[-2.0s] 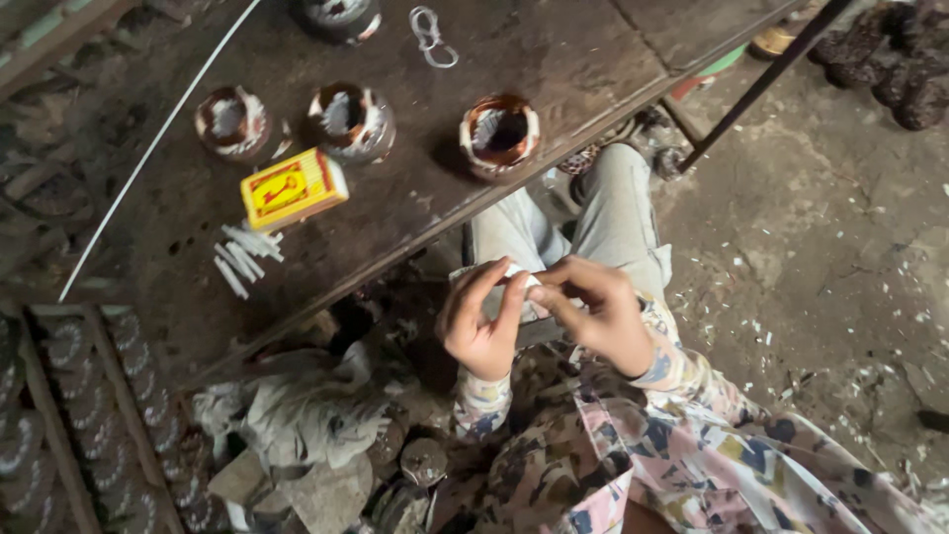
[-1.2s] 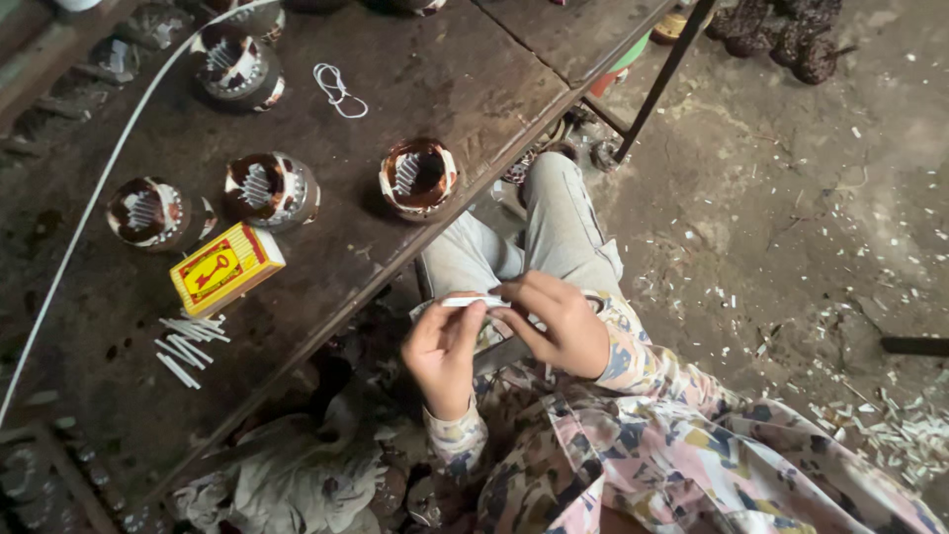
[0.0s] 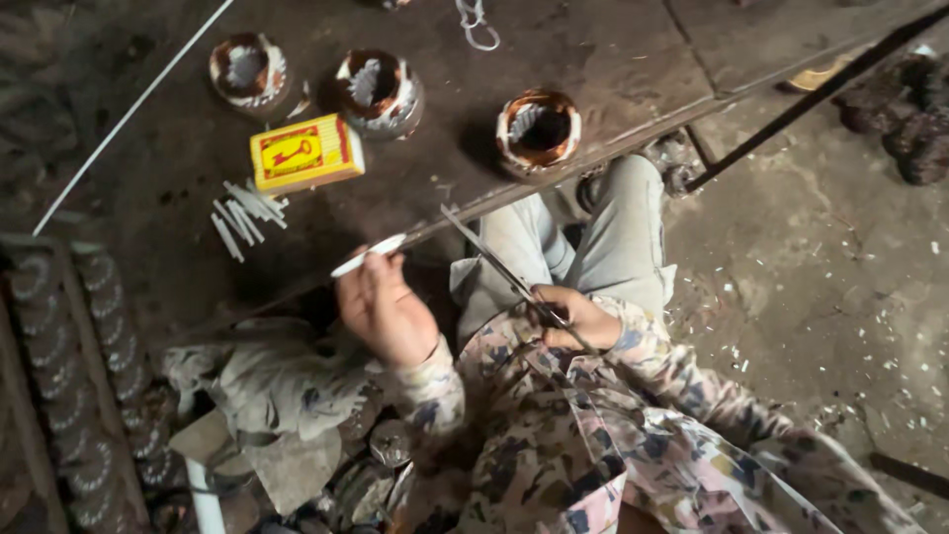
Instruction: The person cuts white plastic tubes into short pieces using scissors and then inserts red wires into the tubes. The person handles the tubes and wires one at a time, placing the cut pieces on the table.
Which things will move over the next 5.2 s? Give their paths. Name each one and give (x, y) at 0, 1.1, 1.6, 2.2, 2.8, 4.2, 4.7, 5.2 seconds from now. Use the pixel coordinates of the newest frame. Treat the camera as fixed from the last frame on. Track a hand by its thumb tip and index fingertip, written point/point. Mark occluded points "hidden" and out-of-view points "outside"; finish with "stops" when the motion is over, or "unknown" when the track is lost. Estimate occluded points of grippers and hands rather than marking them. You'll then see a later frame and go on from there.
short white plastic tube: (368, 255) (451, 222) (447, 221) (437, 218) (443, 219) (497, 278) (519, 281) (519, 284)
large metal scissors: (522, 288) (498, 253) (494, 261) (494, 259) (499, 262) (573, 338) stops
left hand: (373, 264)/(364, 249) (456, 228)/(450, 218) (451, 226)/(445, 216) (444, 223)/(437, 214) (449, 224)/(443, 213) (500, 277)/(495, 258) (532, 275)/(531, 256) (531, 282)/(530, 266)
right hand: (536, 345)/(523, 324) (488, 296)/(478, 267) (485, 300)/(486, 287) (483, 306)/(477, 281) (490, 299)/(489, 287) unknown

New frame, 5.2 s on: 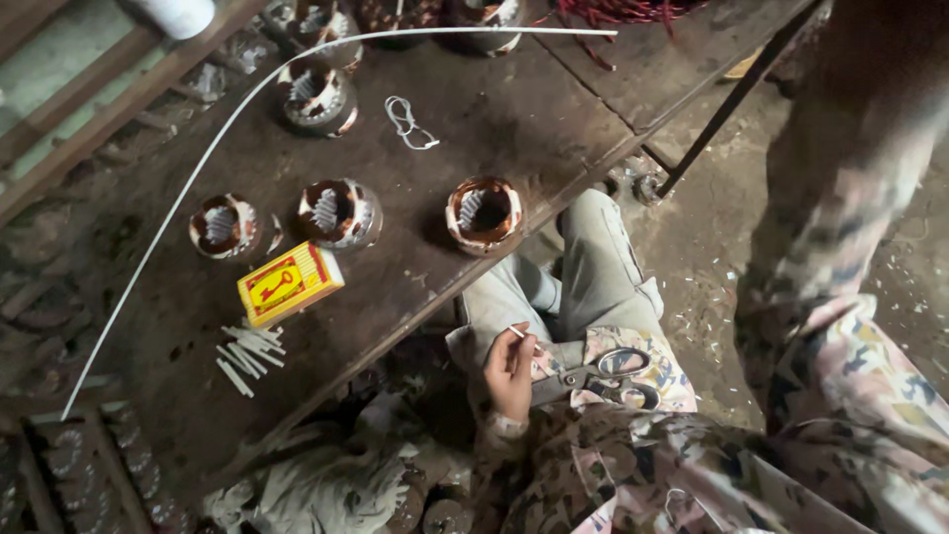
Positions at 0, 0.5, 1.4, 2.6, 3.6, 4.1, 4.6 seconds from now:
short white plastic tube: (522, 335) (553, 268) (551, 276) (550, 278) (575, 281) (594, 288) (620, 304)
red wire: hidden (609, 285) (602, 303) (619, 285) (622, 295) (625, 297) (599, 312)
left hand: (533, 331)/(528, 315) (563, 274)/(552, 255) (571, 280)/(557, 268) (582, 282)/(544, 235) (598, 293)/(589, 277) (606, 294)/(599, 284) (605, 316)/(595, 290)
right hand: (782, 38)/(812, 14) (621, 301)/(622, 288) (628, 315)/(626, 305) (632, 302)/(624, 308) (643, 301)/(630, 318) (639, 294)/(625, 324) (645, 299)/(630, 297)

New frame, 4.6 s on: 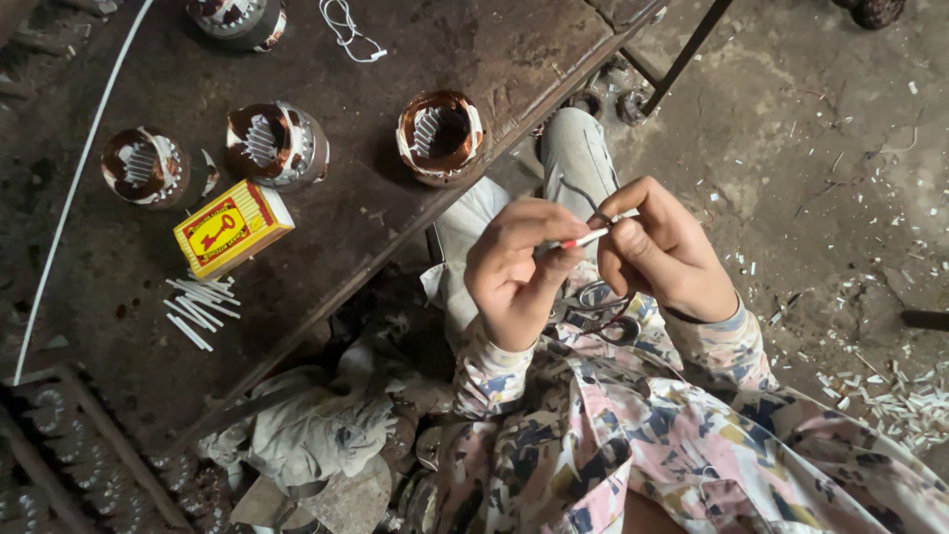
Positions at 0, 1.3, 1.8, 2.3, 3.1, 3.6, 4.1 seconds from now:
red wire: (574, 243) hidden (540, 403) (541, 366) hidden hidden hidden
left hand: (580, 247)/(568, 220) outside outside (600, 526)/outside (519, 261)/(518, 254) (541, 250)/(543, 239) (542, 240)/(532, 230)

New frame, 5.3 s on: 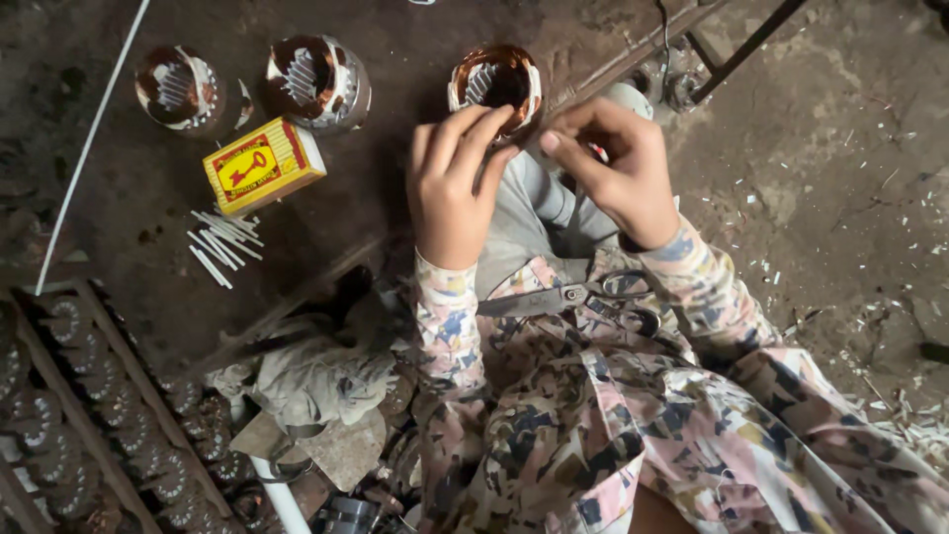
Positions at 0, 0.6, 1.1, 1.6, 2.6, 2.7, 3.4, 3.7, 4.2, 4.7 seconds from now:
red wire: (598, 151) hidden hidden (657, 209) hidden hidden (540, 225) (550, 203) (559, 174) (565, 173)
left hand: (513, 147)/(506, 106) (526, 162)/(533, 141) (527, 230)/(542, 213) (496, 235)/(499, 223) (450, 236)/(464, 237) (448, 237)/(461, 238) (466, 228)/(471, 219) (460, 218)/(469, 205) (475, 204)/(482, 187) (480, 193)/(479, 191)
right hand: (549, 145)/(557, 136) (620, 224)/(624, 227) (594, 195)/(591, 191) (601, 196)/(598, 200) (661, 207)/(630, 198) (671, 205)/(631, 199) (542, 196)/(503, 219) (548, 174)/(527, 214) (551, 169)/(542, 199) (558, 174)/(549, 204)

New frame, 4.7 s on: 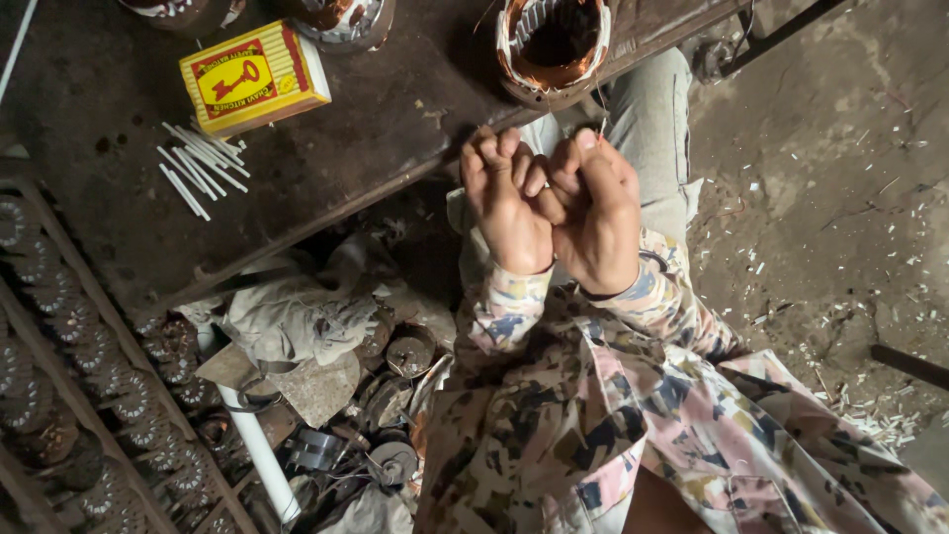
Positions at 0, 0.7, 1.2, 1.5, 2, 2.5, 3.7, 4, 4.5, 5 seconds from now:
red wire: (598, 138) (552, 245) (561, 188) (567, 147) (551, 138) (539, 133) hidden hidden hidden hidden
left hand: (496, 145)/(495, 143) (469, 212)/(461, 198) (542, 147)/(532, 132) (535, 155)/(528, 147) (529, 164)/(531, 154) (530, 149)/(528, 139) (528, 143)/(523, 127) (535, 164)/(527, 151) (530, 147)/(523, 134) (527, 141)/(519, 125)
right hand: (589, 138)/(574, 170) (590, 194)/(570, 221) (608, 201)/(578, 210) (576, 162)/(580, 139) (562, 144)/(567, 138) (559, 150)/(549, 134) (561, 156)/(552, 140) (558, 158)/(547, 142) (556, 154)/(558, 146) (553, 151)/(555, 148)

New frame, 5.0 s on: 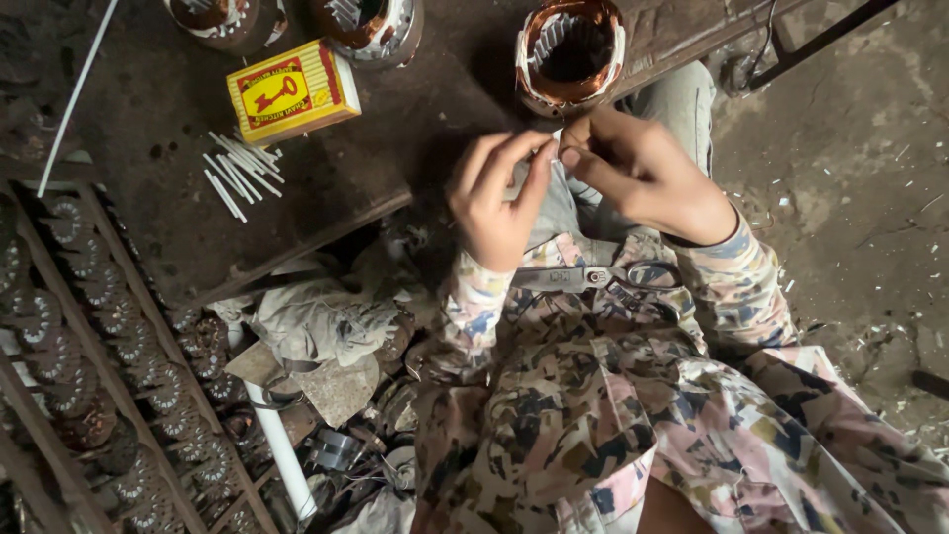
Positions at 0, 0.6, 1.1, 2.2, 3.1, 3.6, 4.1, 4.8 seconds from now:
short white plastic tube: hidden hidden hidden hidden hidden hidden (593, 153) (570, 134)
red wire: hidden hidden hidden hidden hidden hidden (619, 161) (602, 145)
left hand: (546, 153)/(538, 137) (545, 159)/(536, 145) (546, 161)/(537, 150) (557, 173)/(548, 161) (548, 165)/(538, 150) (549, 162)/(542, 149) (543, 166)/(541, 154) (542, 177)/(537, 166)
right hand: (571, 163)/(573, 160) (566, 164)/(567, 156) (567, 164)/(568, 158) (572, 163)/(573, 160) (570, 161)/(571, 160) (567, 162)/(567, 153) (612, 203)/(622, 175) (661, 321)/(640, 288)

